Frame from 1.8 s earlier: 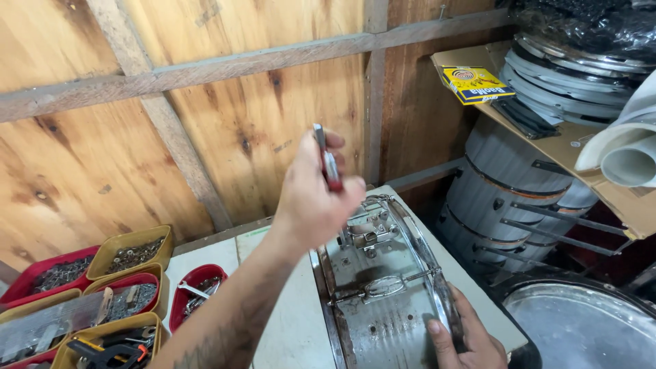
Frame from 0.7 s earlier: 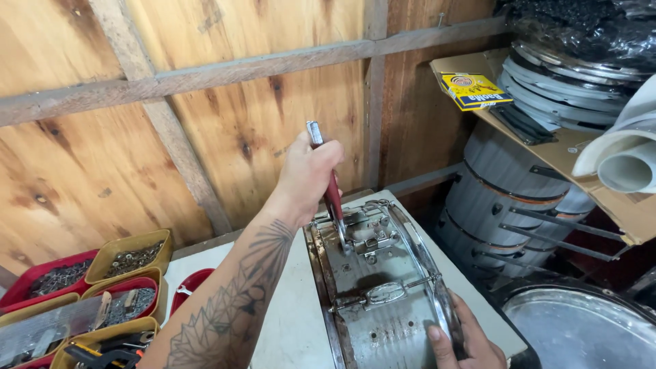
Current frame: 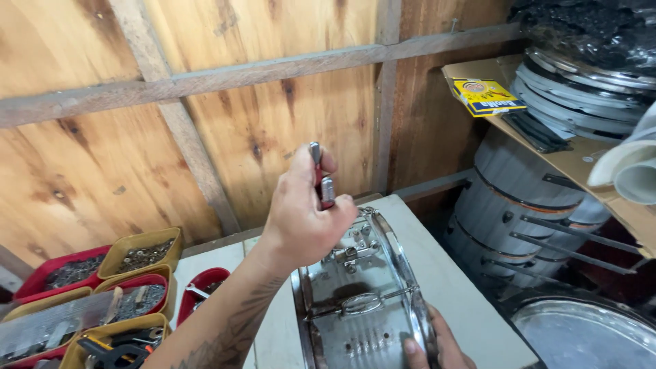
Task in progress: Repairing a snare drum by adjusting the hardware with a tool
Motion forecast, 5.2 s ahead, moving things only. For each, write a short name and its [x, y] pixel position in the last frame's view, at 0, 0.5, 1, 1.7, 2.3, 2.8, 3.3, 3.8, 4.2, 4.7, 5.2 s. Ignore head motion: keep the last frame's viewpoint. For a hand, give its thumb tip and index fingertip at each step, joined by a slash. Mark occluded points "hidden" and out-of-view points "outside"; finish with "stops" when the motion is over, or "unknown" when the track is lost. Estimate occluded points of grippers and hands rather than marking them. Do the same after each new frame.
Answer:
red-handled pliers: [326, 200] [291, 206] [289, 193] [290, 208] [286, 207] [281, 196] [285, 203] [279, 222] [289, 204] [282, 209] [288, 201]
metal snare drum: [359, 299] [345, 304] [340, 304] [339, 307] [338, 303] stops
left hand: [341, 200]/[330, 176] [301, 167]/[297, 153] [303, 193]/[299, 172] [297, 172]/[290, 162] [302, 180]/[297, 160] [296, 192]/[289, 177] [295, 162]/[292, 151] [300, 220]/[285, 197] [303, 170]/[298, 152] [307, 211]/[292, 186] [296, 158]/[290, 147]
right hand: [407, 331]/[418, 304] [394, 347]/[411, 313] [365, 335]/[365, 300] [374, 332]/[364, 303] [375, 325]/[358, 300] [373, 314]/[356, 292] [376, 321]/[356, 298] [374, 315]/[356, 292] [378, 320]/[357, 297] [377, 314]/[356, 295] [378, 321]/[359, 295]

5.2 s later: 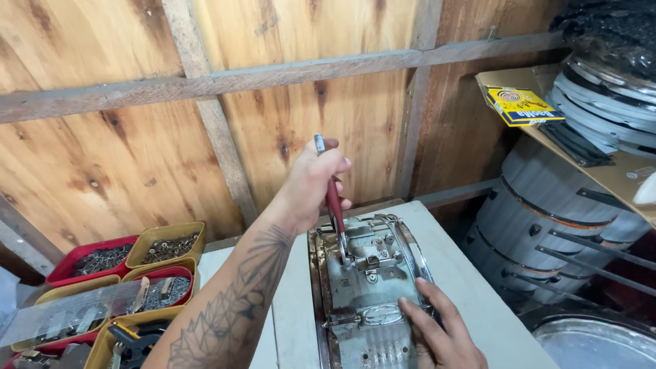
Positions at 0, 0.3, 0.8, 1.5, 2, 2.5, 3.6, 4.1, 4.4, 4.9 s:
red-handled pliers: [333, 203] [334, 204] [347, 251] [331, 200] [336, 196] [345, 205] [353, 261] [359, 235] [356, 241] [347, 248]
left hand: [346, 161]/[337, 149] [342, 167]/[334, 160] [372, 256]/[357, 219] [339, 153]/[333, 142] [350, 198]/[343, 179] [370, 209]/[360, 164] [379, 261]/[362, 200] [373, 241]/[384, 180] [375, 251]/[379, 166] [366, 243]/[364, 193]
right hand: [417, 329]/[398, 302] [421, 330]/[397, 303] [422, 327]/[399, 305] [417, 329]/[398, 304] [421, 323]/[400, 302] [436, 339]/[403, 311] [432, 340]/[400, 310] [421, 320]/[399, 291] [413, 308]/[406, 276] [411, 277]/[400, 234]

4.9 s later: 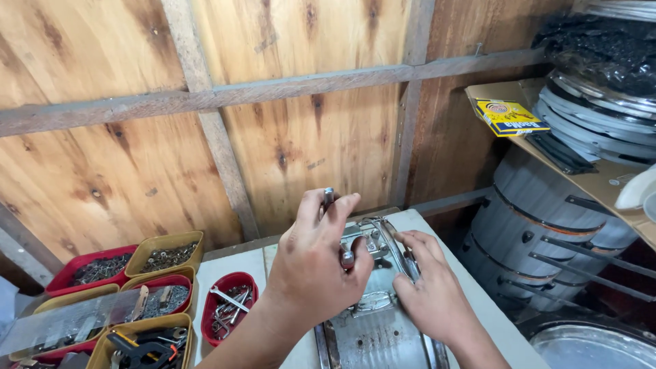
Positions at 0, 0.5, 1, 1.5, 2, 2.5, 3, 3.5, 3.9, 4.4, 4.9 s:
red-handled pliers: [341, 246] [325, 207] [326, 206] [338, 234] [324, 211] [326, 204] [339, 208] [323, 209] [324, 205] [345, 252] [360, 246]
left hand: [359, 242]/[356, 195] [331, 187]/[327, 154] [327, 180]/[334, 160] [349, 229]/[353, 183] [327, 182]/[330, 155] [334, 202]/[345, 171] [348, 212]/[344, 147] [325, 178]/[333, 157] [325, 187]/[333, 138] [356, 248]/[366, 189] [393, 244]/[376, 175]
right hand: [404, 278]/[393, 237] [405, 280]/[394, 242] [405, 282]/[409, 236] [406, 282]/[408, 240] [405, 284]/[407, 239] [404, 280]/[408, 239] [404, 281]/[407, 239] [404, 280]/[407, 238] [403, 279]/[406, 238] [405, 280]/[407, 237] [408, 273]/[399, 232]

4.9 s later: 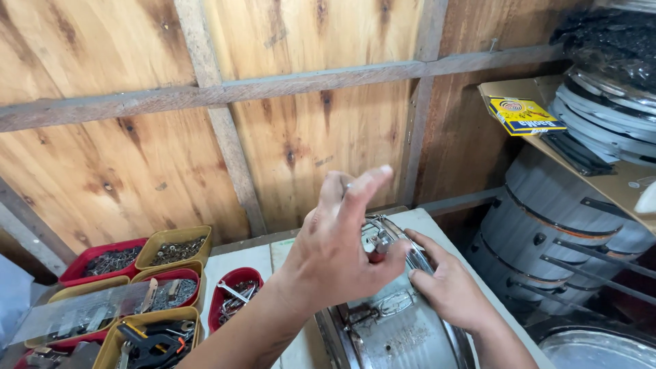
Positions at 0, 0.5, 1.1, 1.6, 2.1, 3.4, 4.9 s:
red-handled pliers: [369, 246] [344, 206] [324, 210] [342, 202] [389, 291] [318, 203] [321, 212]
left hand: [402, 245]/[387, 174] [397, 220]/[348, 149] [337, 168]/[331, 172] [363, 202]/[353, 155] [426, 299]/[406, 214] [301, 173]/[305, 135] [303, 160]/[316, 170]

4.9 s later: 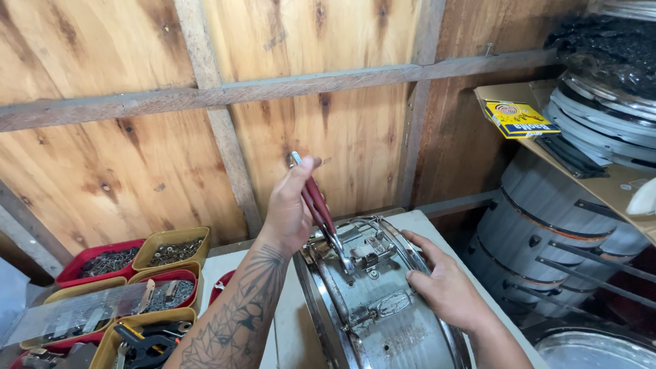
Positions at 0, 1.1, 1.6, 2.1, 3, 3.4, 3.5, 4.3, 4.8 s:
red-handled pliers: [320, 211] [328, 210] [324, 209] [325, 209] [326, 210] [321, 210] [318, 212] [322, 209] [342, 200]
left hand: [303, 159]/[315, 169] [325, 156]/[329, 150] [307, 153]/[322, 149] [321, 154]/[325, 151] [323, 157]/[324, 154] [292, 169]/[317, 161] [295, 175]/[317, 164] [313, 154]/[321, 153] [365, 201]/[360, 157]

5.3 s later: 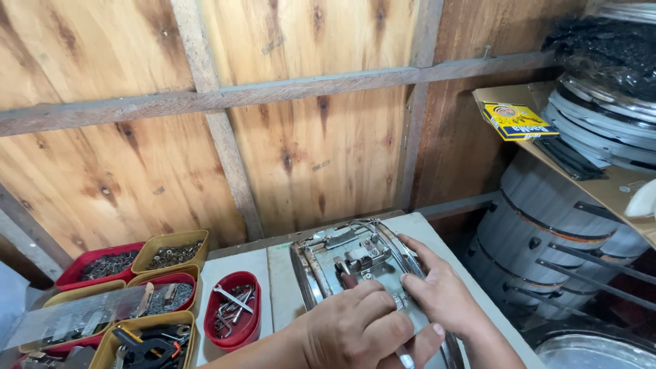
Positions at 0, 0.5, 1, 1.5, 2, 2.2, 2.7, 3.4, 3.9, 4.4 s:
red-handled pliers: [374, 316] [388, 331] [384, 324] [378, 311] [316, 205] [314, 206] [311, 213] [302, 213] [300, 209] [311, 212]
left hand: [434, 327]/[408, 328] [429, 359]/[442, 313] outside/[420, 273] outside/[404, 251] [322, 162]/[295, 137] [308, 152]/[297, 148] [291, 166]/[305, 169] [281, 185]/[286, 153] [270, 170]/[286, 152] [268, 165]/[302, 159]

